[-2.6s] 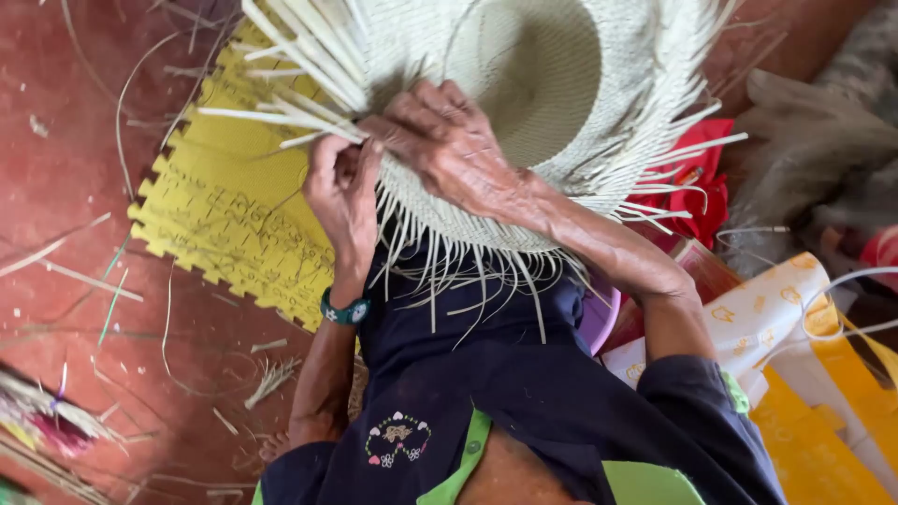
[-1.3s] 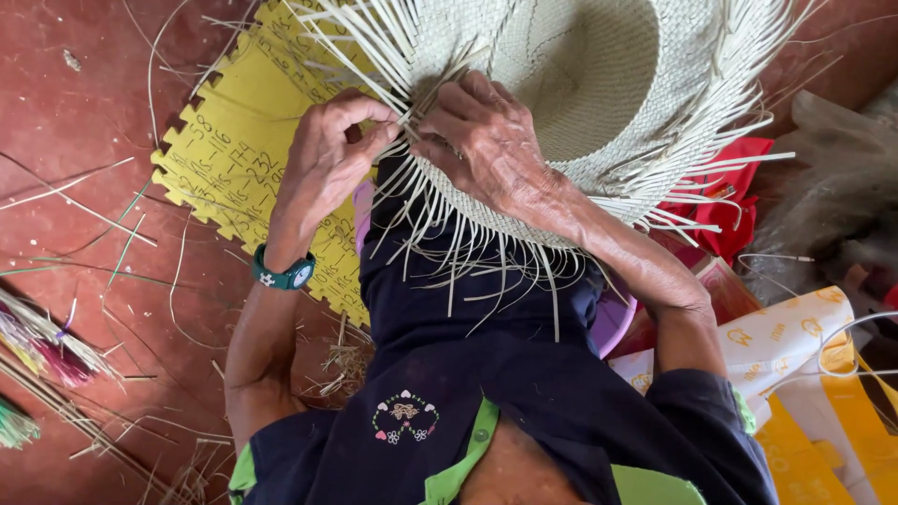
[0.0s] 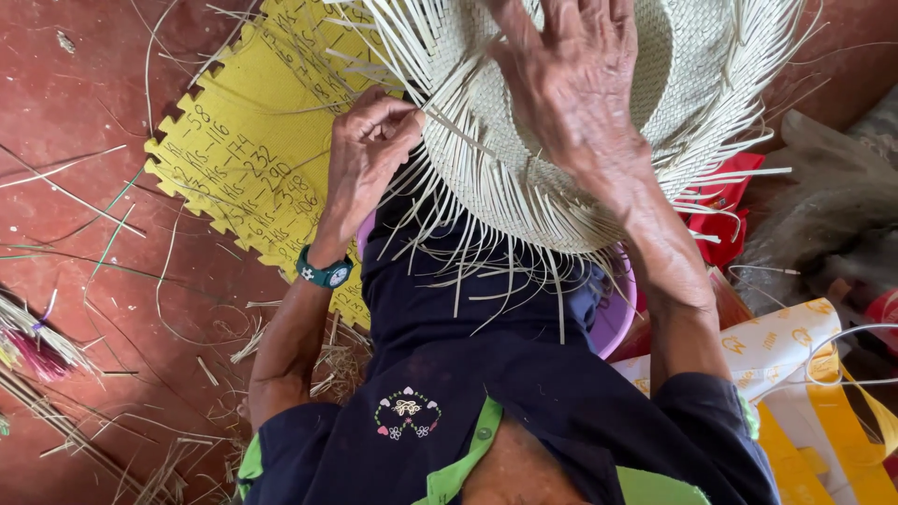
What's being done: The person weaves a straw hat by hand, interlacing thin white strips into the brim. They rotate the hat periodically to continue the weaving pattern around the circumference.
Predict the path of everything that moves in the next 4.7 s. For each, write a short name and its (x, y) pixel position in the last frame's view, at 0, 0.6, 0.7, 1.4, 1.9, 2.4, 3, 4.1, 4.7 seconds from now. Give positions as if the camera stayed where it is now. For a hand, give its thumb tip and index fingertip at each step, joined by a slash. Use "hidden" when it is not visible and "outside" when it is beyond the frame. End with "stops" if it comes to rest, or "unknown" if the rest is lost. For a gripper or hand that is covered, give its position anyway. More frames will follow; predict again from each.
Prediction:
right hand: (477, 26)/outside (402, 104)/(420, 89) (401, 106)/(412, 92) (407, 110)/(411, 97) (435, 112)/(421, 116) (425, 99)/(436, 108) (436, 71)/(417, 79) (461, 137)/(449, 122) (457, 119)/(438, 93)

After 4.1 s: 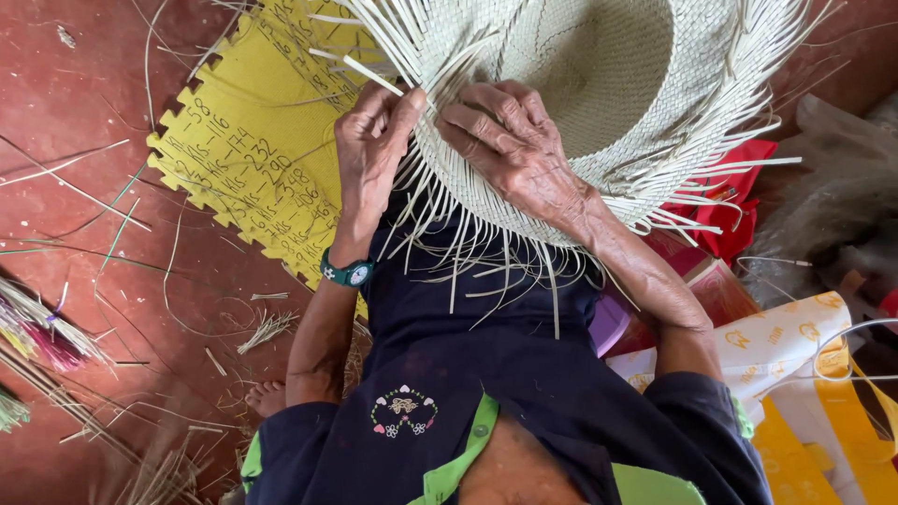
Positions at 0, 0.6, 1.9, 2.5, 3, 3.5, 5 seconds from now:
left hand: (411, 104)/(410, 122) (418, 111)/(405, 117) (404, 110)/(395, 115) (393, 115)/(381, 110) (398, 122)/(396, 125) (407, 119)/(408, 115) (404, 113)/(410, 104)
right hand: (452, 134)/(439, 119) (448, 117)/(426, 90) (387, 208)/(368, 207) (403, 139)/(423, 123) (421, 102)/(423, 113) (419, 86)/(422, 93) (431, 95)/(409, 96)

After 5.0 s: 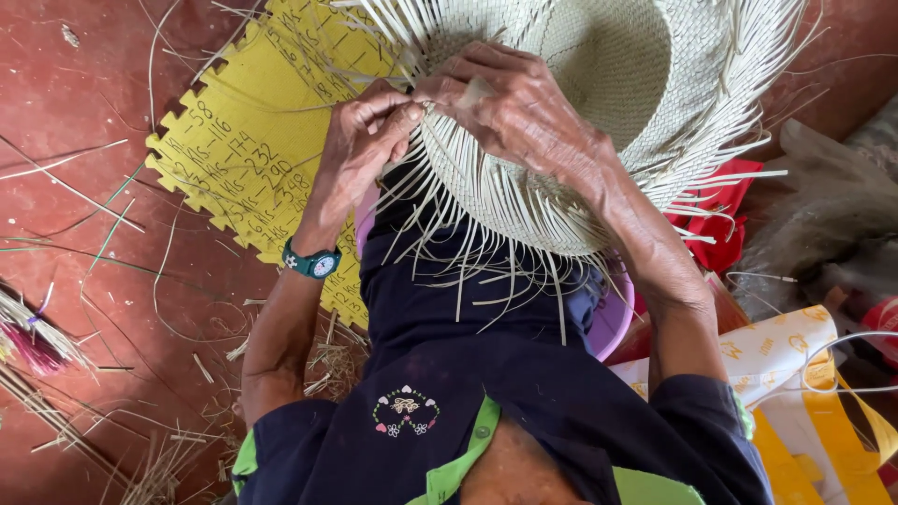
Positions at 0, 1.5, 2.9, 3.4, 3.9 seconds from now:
left hand: (416, 115)/(421, 107) (429, 107)/(420, 116) (416, 99)/(414, 111) (435, 103)/(415, 138) (439, 106)/(420, 119)
right hand: (446, 98)/(425, 97) (408, 54)/(420, 59) (456, 100)/(443, 114) (467, 165)/(453, 152) (549, 133)/(530, 129)

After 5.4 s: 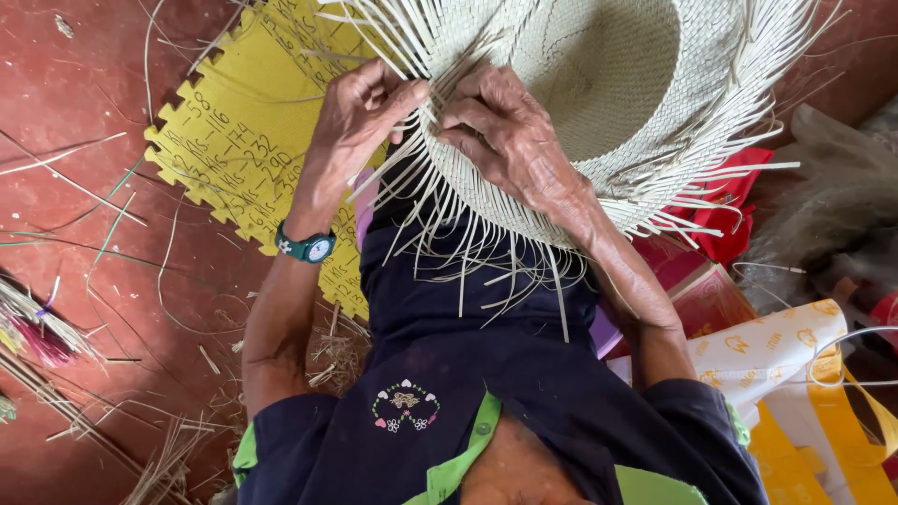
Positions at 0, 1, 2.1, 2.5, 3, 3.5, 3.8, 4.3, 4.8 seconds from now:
left hand: (422, 93)/(398, 110) (406, 105)/(410, 114) (421, 101)/(419, 99) (412, 94)/(414, 97) (420, 97)/(422, 97) (422, 101)/(426, 86) (415, 93)/(417, 101) (423, 91)/(419, 105) (426, 93)/(424, 81)
right hand: (434, 139)/(443, 126) (430, 94)/(433, 103) (421, 81)/(429, 79) (408, 79)/(418, 76) (429, 74)/(418, 67) (422, 92)/(419, 61) (428, 90)/(428, 95) (412, 38)/(413, 42) (436, 68)/(418, 42)

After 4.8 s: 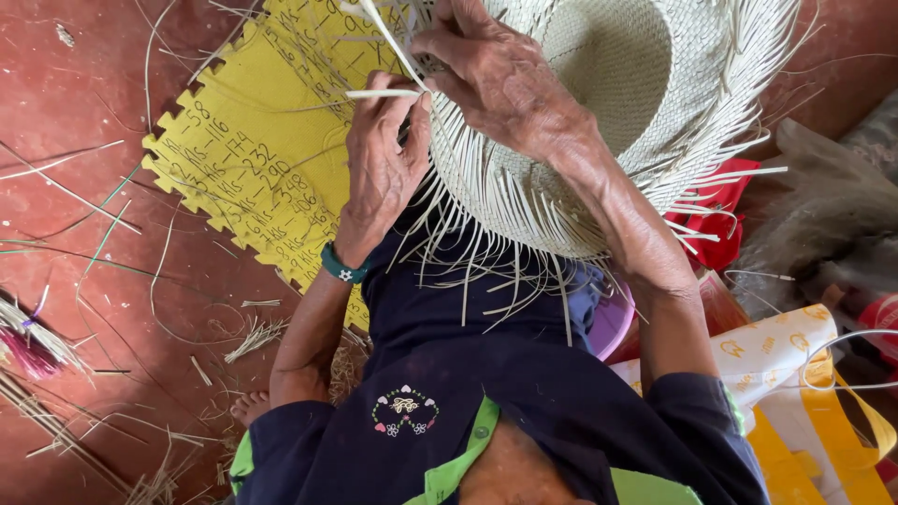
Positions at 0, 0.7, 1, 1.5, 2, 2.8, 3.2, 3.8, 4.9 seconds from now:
left hand: (428, 101)/(426, 90) (421, 96)/(419, 107) (430, 99)/(419, 122) (436, 103)/(427, 117) (437, 100)/(425, 112) (421, 107)/(416, 112) (426, 100)/(403, 112) (416, 108)/(412, 119) (413, 107)/(410, 119)
right hand: (439, 77)/(422, 52) (467, 69)/(463, 78) (462, 130)/(469, 133) (485, 80)/(479, 87) (456, 96)/(463, 84) (468, 114)/(441, 115) (440, 137)/(447, 127) (417, 120)/(438, 121) (441, 84)/(425, 75)

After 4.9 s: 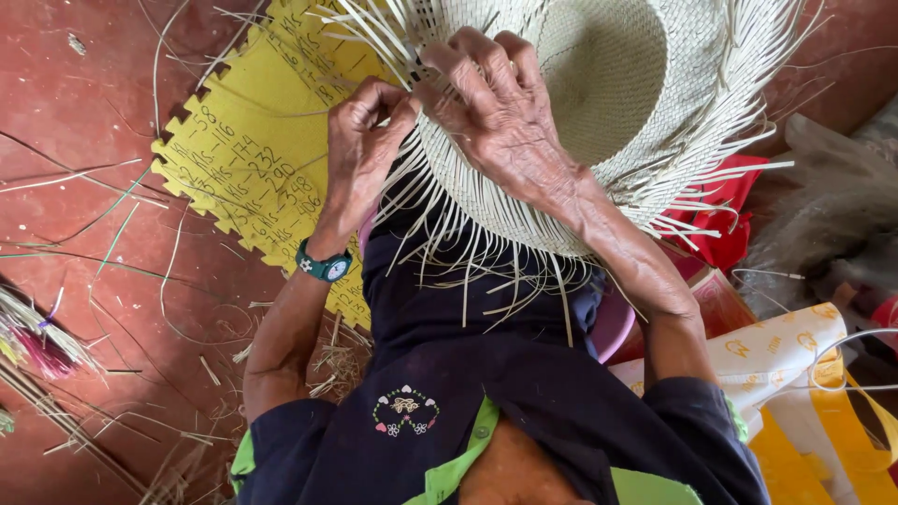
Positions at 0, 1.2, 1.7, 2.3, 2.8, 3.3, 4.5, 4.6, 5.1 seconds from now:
white woven straw hat: (579, 84) (578, 78) (580, 75) (582, 79) (581, 72) (586, 78) (600, 107) (613, 60) outside
left hand: (410, 105)/(407, 117) (415, 107)/(418, 114) (417, 96)/(413, 102) (421, 92)/(419, 105) (425, 91)/(425, 99) (420, 93)/(426, 95) (457, 113)/(441, 96) (434, 94)/(422, 71) outside
right hand: (436, 81)/(419, 72) (438, 90)/(431, 102) (432, 42)/(419, 44) (437, 73)/(433, 77) (416, 66)/(419, 48) (437, 97)/(442, 97) (856, 39)/(847, 31) outside outside

